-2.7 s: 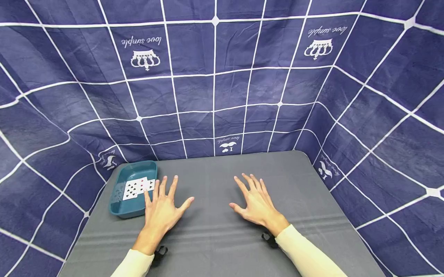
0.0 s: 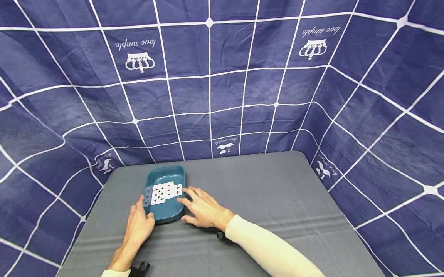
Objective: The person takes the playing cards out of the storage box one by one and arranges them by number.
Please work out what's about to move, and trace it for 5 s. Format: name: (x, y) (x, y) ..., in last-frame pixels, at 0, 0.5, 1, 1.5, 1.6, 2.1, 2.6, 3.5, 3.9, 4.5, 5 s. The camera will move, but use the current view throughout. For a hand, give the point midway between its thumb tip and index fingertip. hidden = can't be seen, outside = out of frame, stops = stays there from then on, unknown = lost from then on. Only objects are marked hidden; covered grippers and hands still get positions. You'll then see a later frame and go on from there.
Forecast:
teal plastic storage box: (164, 193) (177, 194) (186, 194) (196, 194) (198, 194) (207, 195) stops
eight of spades card: (159, 194) (170, 194) (179, 194) (188, 194) (190, 194) (199, 195) stops
six of diamonds card: (169, 188) (180, 187) (188, 188) (196, 187) (197, 187) (205, 187) (205, 186) (203, 187) (199, 188) stops
left hand: (138, 207) (153, 207) (163, 207) (179, 207) (182, 207) (192, 208) (195, 208) (199, 206) stops
right hand: (175, 212) (185, 215) (197, 219) (209, 220) (211, 221) (221, 222) (223, 223) (220, 212) (214, 203) (199, 193) (194, 193)

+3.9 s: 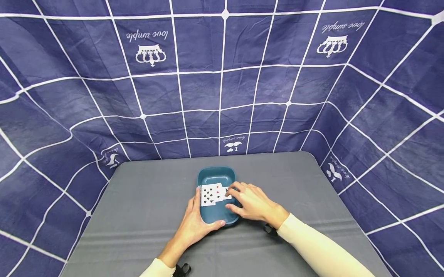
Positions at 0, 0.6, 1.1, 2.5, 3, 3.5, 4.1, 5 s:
eight of spades card: (208, 195) (208, 195) (208, 195) (208, 195) (208, 194) (208, 193) (208, 191) (217, 186)
right hand: (223, 204) (208, 193) (202, 192) (202, 199) (201, 199) (200, 197) (200, 195) (210, 189)

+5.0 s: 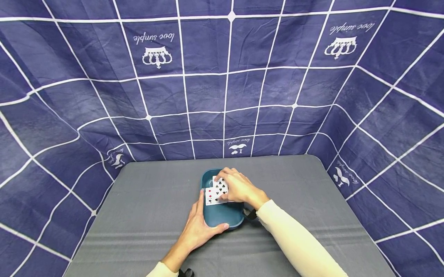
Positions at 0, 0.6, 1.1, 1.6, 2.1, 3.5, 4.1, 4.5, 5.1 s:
eight of spades card: (221, 188) (236, 188) (249, 192) (256, 202) (260, 214) (260, 220) stops
right hand: (214, 191) (231, 194) (244, 199) (252, 210) (256, 222) (257, 228) (256, 227) (253, 223) (248, 210)

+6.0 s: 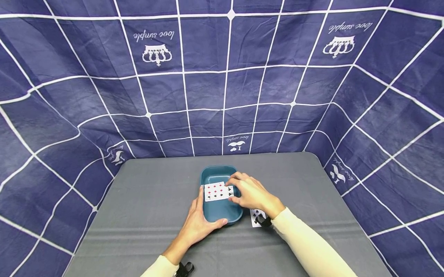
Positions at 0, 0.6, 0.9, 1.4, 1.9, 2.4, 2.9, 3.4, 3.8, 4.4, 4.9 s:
six of diamonds card: (215, 189) (215, 189) (215, 189) (214, 190) (214, 189) (214, 189) (215, 190) (216, 184) (219, 180) (222, 177) (228, 172)
right hand: (225, 194) (213, 190) (211, 191) (210, 192) (211, 191) (211, 189) (213, 187) (212, 180) (214, 177) (215, 179) (223, 172)

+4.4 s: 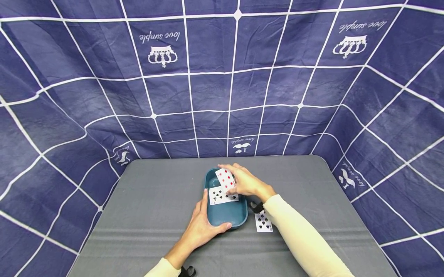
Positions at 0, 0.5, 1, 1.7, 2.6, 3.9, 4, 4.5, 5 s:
six of diamonds card: (226, 180) (233, 174) (244, 169) (253, 169) stops
right hand: (220, 181) (227, 175) (239, 169) (248, 172) stops

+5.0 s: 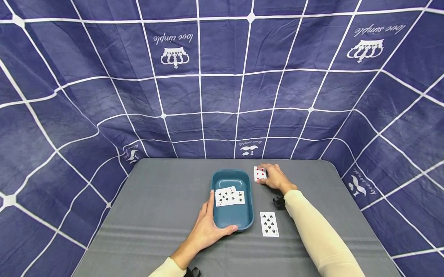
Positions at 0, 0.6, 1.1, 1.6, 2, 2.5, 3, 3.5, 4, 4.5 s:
right hand: (256, 175) (252, 170) (240, 174) (227, 186) (222, 195) (222, 202) (223, 202) (222, 202) (221, 196) (219, 191)

